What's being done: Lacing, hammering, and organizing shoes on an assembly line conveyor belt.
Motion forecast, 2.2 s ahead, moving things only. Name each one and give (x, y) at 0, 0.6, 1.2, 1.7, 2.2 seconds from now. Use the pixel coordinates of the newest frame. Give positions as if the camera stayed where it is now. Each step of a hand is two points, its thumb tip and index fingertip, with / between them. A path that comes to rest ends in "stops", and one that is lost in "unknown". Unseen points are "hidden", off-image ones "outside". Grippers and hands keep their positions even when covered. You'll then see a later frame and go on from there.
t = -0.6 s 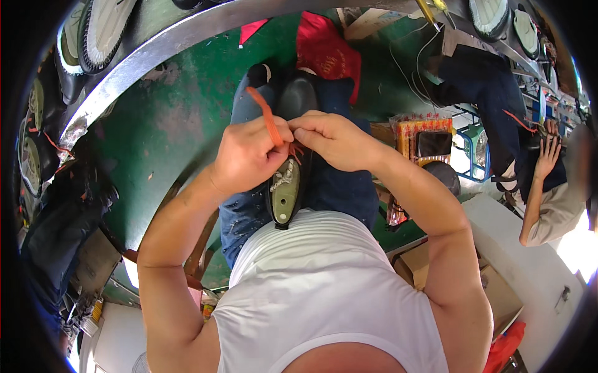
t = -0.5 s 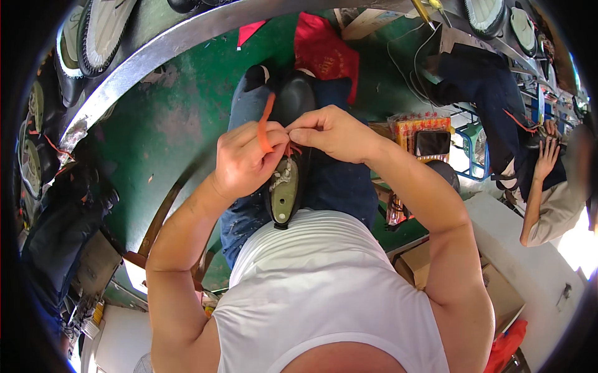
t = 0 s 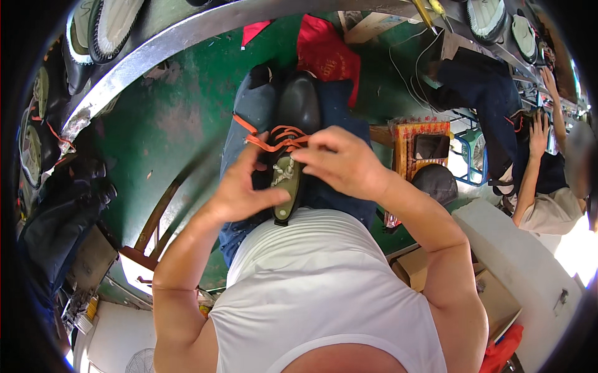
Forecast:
black leather shoe on a green last: (292, 145) (310, 140) (293, 150) (283, 152) (283, 146)
orange shoelace: (281, 141) (297, 156) stops
left hand: (283, 191)/(268, 137) (318, 181)/(284, 134) (305, 100)/(268, 87) (283, 106)/(253, 100) (278, 105)/(259, 101)
right hand: (309, 172)/(301, 159) (322, 182)/(329, 171) (304, 167)/(317, 169) (291, 190)/(312, 185) (304, 243)/(322, 236)

